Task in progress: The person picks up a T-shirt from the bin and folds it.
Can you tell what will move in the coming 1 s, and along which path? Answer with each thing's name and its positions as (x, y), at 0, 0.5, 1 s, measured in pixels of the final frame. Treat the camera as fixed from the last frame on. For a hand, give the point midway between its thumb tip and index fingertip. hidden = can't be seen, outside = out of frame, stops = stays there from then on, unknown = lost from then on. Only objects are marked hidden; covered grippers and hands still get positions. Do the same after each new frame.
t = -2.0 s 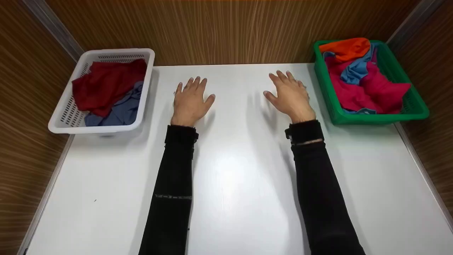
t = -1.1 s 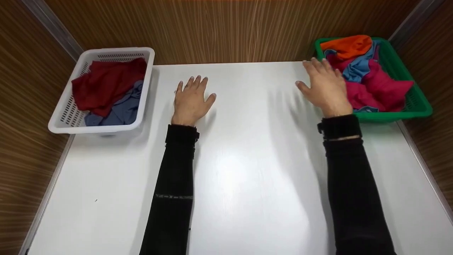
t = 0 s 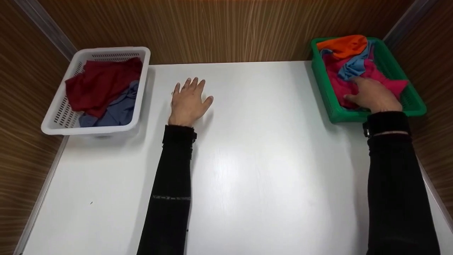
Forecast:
right hand: (350, 88) (365, 84) unknown

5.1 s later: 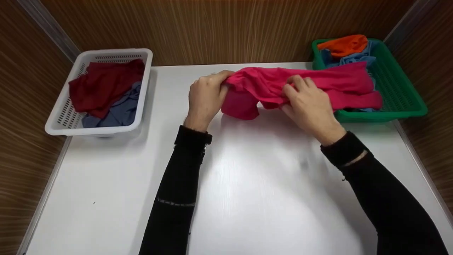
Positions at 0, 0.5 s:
pink T-shirt: (283, 85) (292, 74)
left hand: (235, 75) (223, 70)
right hand: (289, 99) (310, 46)

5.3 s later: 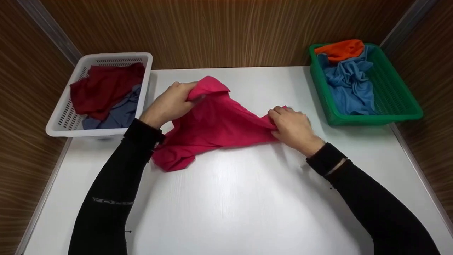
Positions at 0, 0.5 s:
pink T-shirt: (216, 124) (226, 110)
left hand: (208, 96) (195, 84)
right hand: (276, 123) (300, 94)

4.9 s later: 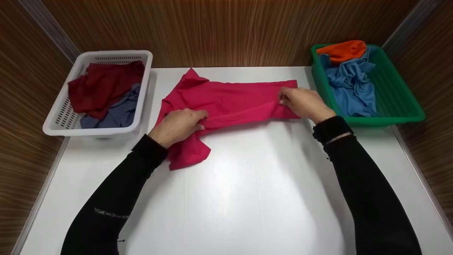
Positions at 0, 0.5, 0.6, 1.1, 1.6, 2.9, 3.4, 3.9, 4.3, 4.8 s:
pink T-shirt: (226, 106) (225, 106) (225, 106) (230, 94) (231, 92) (237, 103) (236, 117) (235, 119) (236, 119) (235, 126)
left hand: (208, 123) (207, 133) (207, 135) (211, 120) (203, 117) (202, 125) (200, 167) (208, 138) (218, 113) (218, 123)
right hand: (285, 101) (280, 116) (280, 118) (287, 102) (292, 92) (306, 108) (307, 143) (288, 129) (273, 108) (274, 114)

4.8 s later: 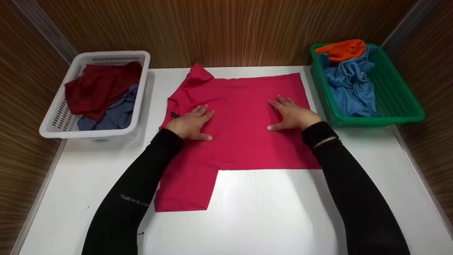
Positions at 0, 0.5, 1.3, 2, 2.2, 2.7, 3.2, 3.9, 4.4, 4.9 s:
pink T-shirt: (234, 127) (234, 138) (235, 138) (234, 137) (234, 138) (236, 137) (237, 137) (236, 129) stops
left hand: (216, 124) (213, 130) (191, 84) (186, 66) (185, 84) (182, 93) (198, 100) (211, 104) (208, 98) (206, 115)
right hand: (273, 114) (272, 124) stops

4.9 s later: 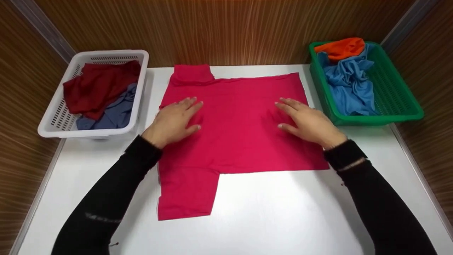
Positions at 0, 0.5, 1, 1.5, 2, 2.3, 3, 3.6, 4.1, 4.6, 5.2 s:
pink T-shirt: (235, 126) (235, 126) (235, 126) (235, 125) (234, 122) (235, 115) stops
left hand: (204, 114) (196, 155) (189, 188) (185, 189) (187, 157) (186, 141) (192, 138) (193, 126) (195, 116) (194, 115) (186, 110)
right hand: (282, 115) (296, 141) (301, 163) (302, 163) (305, 141) (306, 131) (299, 132) (294, 123) (295, 127) (298, 118) (294, 119)

